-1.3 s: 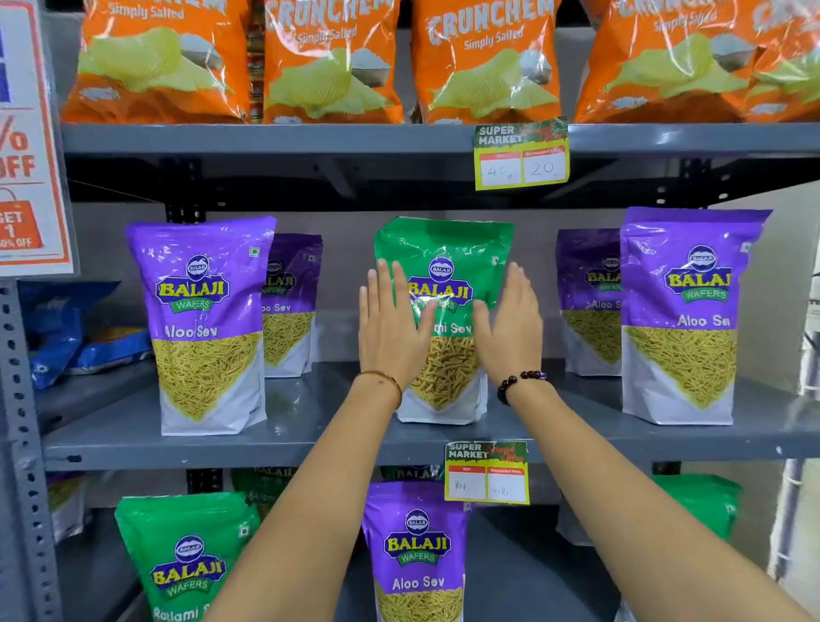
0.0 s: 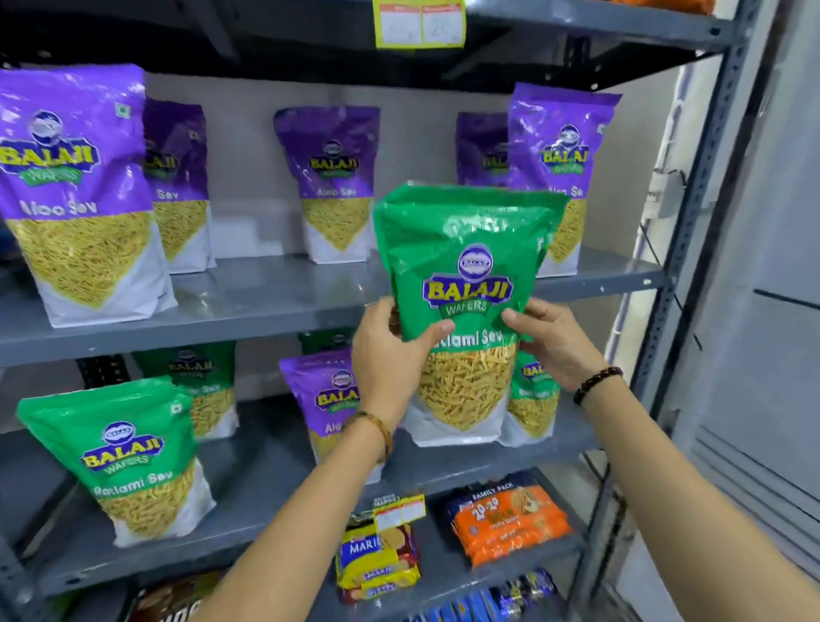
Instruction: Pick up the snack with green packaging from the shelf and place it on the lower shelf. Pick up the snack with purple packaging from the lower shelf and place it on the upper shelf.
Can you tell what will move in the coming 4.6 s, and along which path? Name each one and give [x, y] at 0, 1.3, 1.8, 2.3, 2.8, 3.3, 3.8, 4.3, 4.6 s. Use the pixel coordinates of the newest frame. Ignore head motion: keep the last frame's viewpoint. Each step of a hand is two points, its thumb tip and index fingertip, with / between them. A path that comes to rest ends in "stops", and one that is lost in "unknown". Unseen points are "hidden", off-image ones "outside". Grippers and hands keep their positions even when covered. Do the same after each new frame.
green Balaji Ratlami Sev pouch: [466, 315] [447, 390] stops
purple Balaji Aloo Sev pouch: [328, 413] [328, 413] [328, 413] [346, 412] [327, 431] [261, 375] [326, 191] [349, 207] [349, 208]
left hand: [455, 320]/[423, 309] [434, 418]/[402, 408] [357, 459]/[340, 461] [344, 449]/[324, 439] [323, 470]/[303, 457] [252, 421]/[223, 399] [307, 214]/[298, 207] [335, 245]/[326, 239] [349, 284]/[334, 257]
right hand: [493, 320]/[491, 315] [465, 399]/[481, 392] [405, 447]/[421, 440] [360, 446]/[376, 416] [345, 460]/[347, 441] [294, 410]/[291, 387] [359, 209]/[353, 202] [374, 244]/[375, 231] [377, 287]/[372, 261]

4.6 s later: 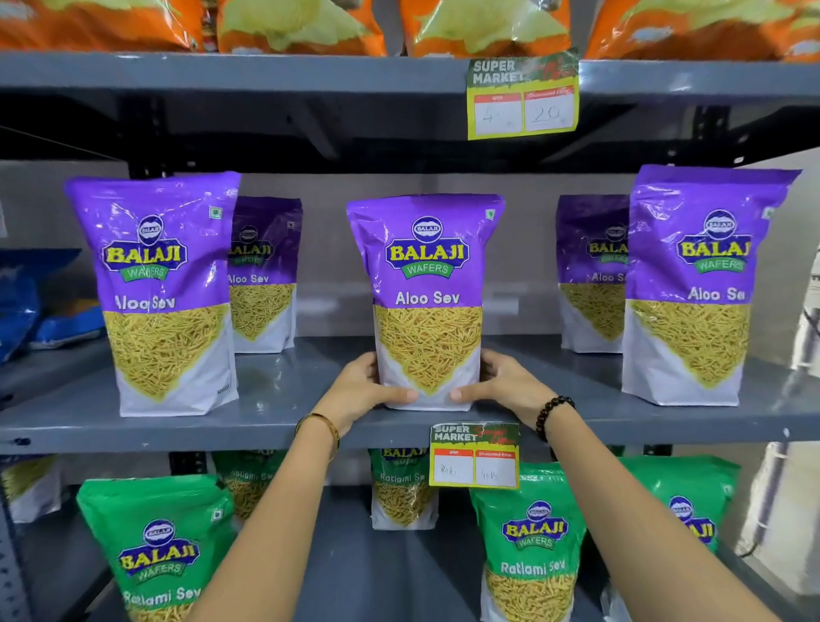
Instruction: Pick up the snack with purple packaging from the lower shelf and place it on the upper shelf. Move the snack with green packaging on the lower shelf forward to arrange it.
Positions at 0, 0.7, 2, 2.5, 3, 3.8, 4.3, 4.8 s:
green Balaji Ratlami Sev pouch: [532, 554] [532, 554] [532, 554] [533, 547] [483, 540] [406, 543] stops
purple Balaji Aloo Sev pouch: [428, 301] [425, 302] [426, 363] stops
left hand: [417, 395]/[404, 358] [415, 397]/[395, 363] [432, 493]/[417, 456] [505, 607]/[468, 567] [467, 601]/[447, 577] outside/[372, 606] outside/[371, 613] outside/[374, 614]
right hand: [451, 400]/[448, 364] [449, 399]/[446, 365] [528, 471]/[539, 441] [560, 597]/[587, 566] [501, 599]/[512, 564] outside/[434, 602] stops

